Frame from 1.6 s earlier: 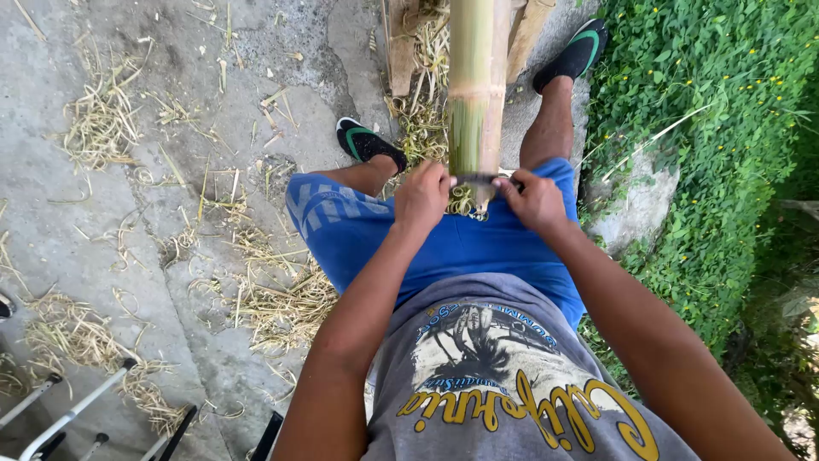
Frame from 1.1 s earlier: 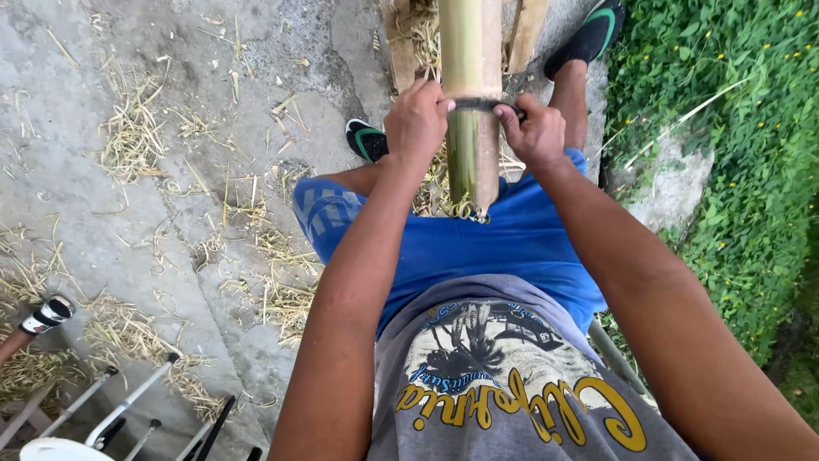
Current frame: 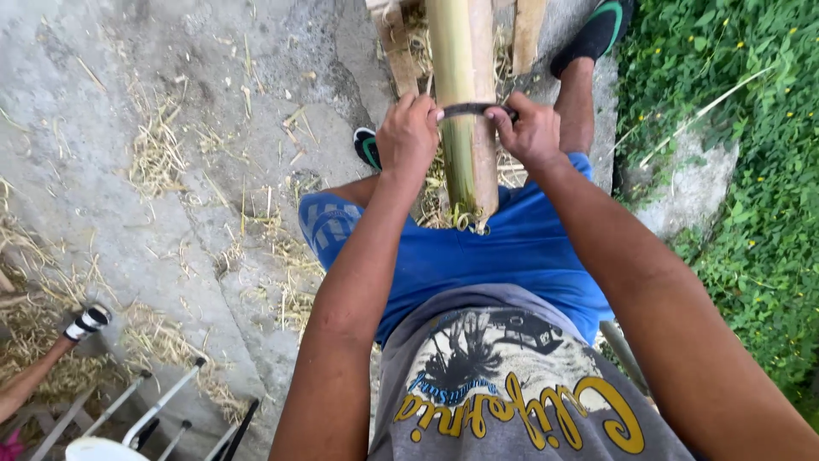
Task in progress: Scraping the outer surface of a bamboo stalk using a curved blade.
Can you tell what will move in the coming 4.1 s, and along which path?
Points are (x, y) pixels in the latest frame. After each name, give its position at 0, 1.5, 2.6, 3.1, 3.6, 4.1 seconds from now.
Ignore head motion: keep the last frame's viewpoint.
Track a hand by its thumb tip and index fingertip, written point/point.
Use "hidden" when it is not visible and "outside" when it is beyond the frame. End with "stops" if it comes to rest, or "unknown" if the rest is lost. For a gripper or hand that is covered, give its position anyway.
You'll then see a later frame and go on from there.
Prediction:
curved sickle blade: (473, 109) (487, 160) outside outside outside outside
thick bamboo stalk: (462, 64) (462, 64) outside (518, 6) stops
left hand: (439, 109)/(429, 109) (460, 175)/(452, 165) (504, 140)/(511, 110) outside outside outside
right hand: (486, 103)/(511, 114) (519, 164)/(530, 173) outside/(590, 8) outside outside outside

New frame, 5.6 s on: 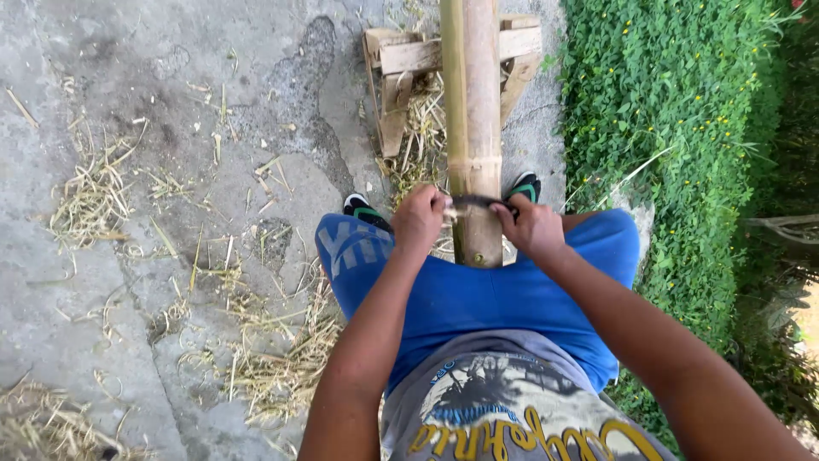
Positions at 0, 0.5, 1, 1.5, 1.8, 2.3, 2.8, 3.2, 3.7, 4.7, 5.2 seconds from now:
curved sickle blade: (479, 201) (481, 119) outside outside outside (469, 107) (480, 227) (476, 123) outside (460, 58) (470, 156)
left hand: (445, 199)/(438, 206) (451, 123)/(442, 125) outside outside outside/(414, 3) (439, 111)/(428, 118) (448, 230)/(442, 233) (443, 124)/(437, 130) outside (428, 61)/(417, 65) (439, 158)/(432, 164)
right hand: (495, 205)/(513, 211) (499, 121)/(518, 127) outside outside outside/(506, 11) (486, 110)/(511, 119) (498, 225)/(516, 228) (495, 123)/(509, 129) outside (477, 60)/(498, 72) (487, 163)/(504, 172)

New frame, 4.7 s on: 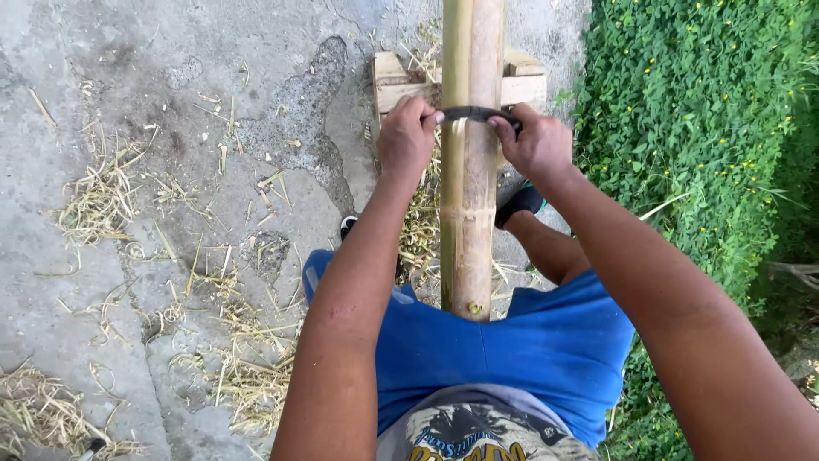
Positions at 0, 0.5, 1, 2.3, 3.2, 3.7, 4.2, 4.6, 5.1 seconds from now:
curved sickle blade: (475, 113) (480, 214) (478, 219) (471, 78) (466, 272) (468, 54) (470, 78) (471, 96) (474, 211)
left hand: (441, 114)/(427, 118) (446, 214)/(438, 219) (444, 217)/(439, 219) (433, 80)/(424, 84) (431, 267)/(427, 271) (433, 55)/(426, 56) (427, 9)/(415, 17) (435, 98)/(428, 98) (441, 209)/(434, 209)
right hand: (493, 116)/(517, 128) (498, 225)/(517, 234) (499, 223)/(514, 227) (489, 83)/(511, 97) (486, 272)/(501, 274) (487, 58)/(509, 71) unknown

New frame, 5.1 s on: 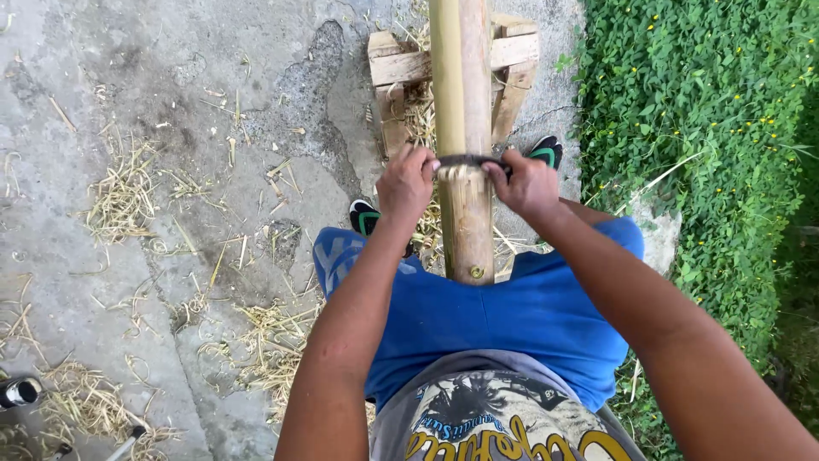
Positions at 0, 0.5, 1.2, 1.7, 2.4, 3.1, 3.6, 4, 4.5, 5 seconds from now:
curved sickle blade: (468, 160) (472, 164) (474, 212) (476, 206) (463, 177) (467, 206) (470, 201) (472, 239) (463, 195) (470, 225)
left hand: (435, 161)/(429, 161) (438, 164)/(433, 162) (441, 215)/(438, 219) (445, 203)/(440, 207) (432, 179)/(426, 178) (438, 210)/(434, 211) (442, 200)/(439, 201) (441, 242)/(438, 245) (436, 197)/(431, 198) (440, 232)/(437, 231)
right hand: (484, 164)/(505, 170) (489, 176)/(506, 184) (492, 215)/(510, 216) (492, 215)/(509, 221) (480, 183)/(498, 188) (486, 211)/(505, 215) (487, 205)/(501, 210) (491, 239)/(507, 240) (482, 200)/(501, 204) (492, 230)/(509, 231)

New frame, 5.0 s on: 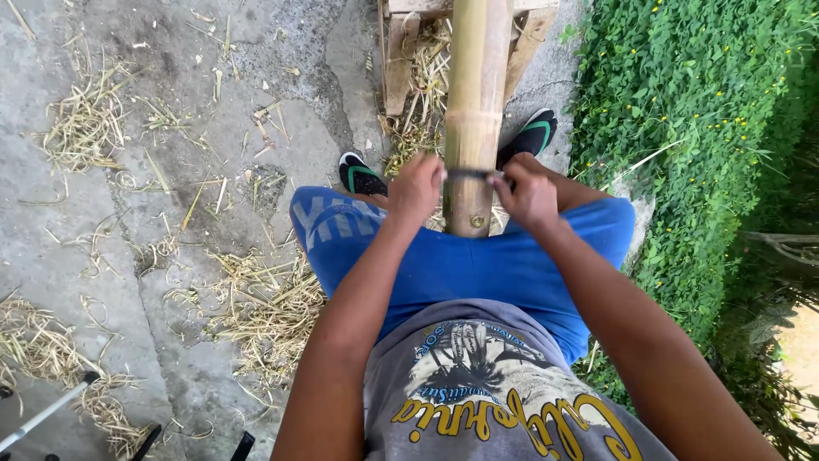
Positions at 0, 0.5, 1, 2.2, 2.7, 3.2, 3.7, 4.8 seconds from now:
curved sickle blade: (471, 173) (472, 157) (471, 134) (469, 119) (465, 202) (473, 111) (455, 206) hidden
left hand: (440, 175)/(438, 174) (442, 155)/(438, 159) (440, 135)/(436, 134) (441, 120)/(437, 117) (433, 202)/(430, 201) (437, 111)/(435, 110) (425, 206)/(421, 203) unknown
right hand: (491, 181)/(507, 185) (488, 165)/(506, 172) (489, 143)/(508, 151) (485, 128)/(507, 137) (479, 208)/(499, 213) (488, 121)/(507, 129) (470, 203)/(485, 203) unknown

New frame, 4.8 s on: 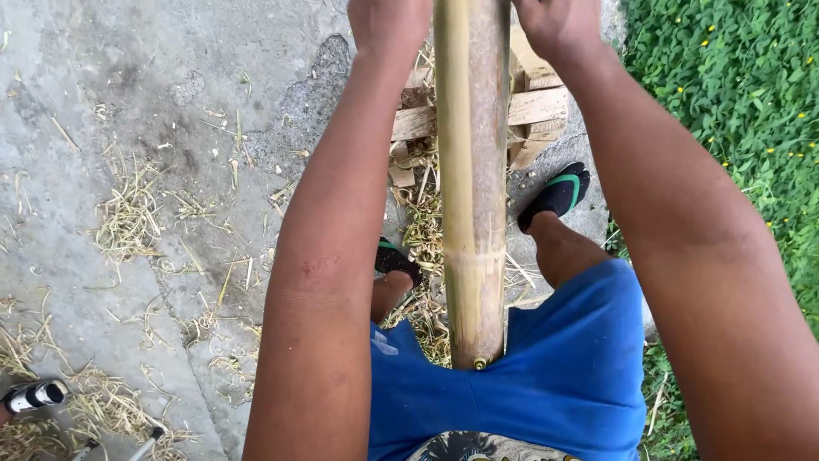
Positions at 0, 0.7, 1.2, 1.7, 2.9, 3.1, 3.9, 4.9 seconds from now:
curved sickle blade: hidden (489, 53) (489, 194) (495, 296) outside outside (506, 107) (504, 328)

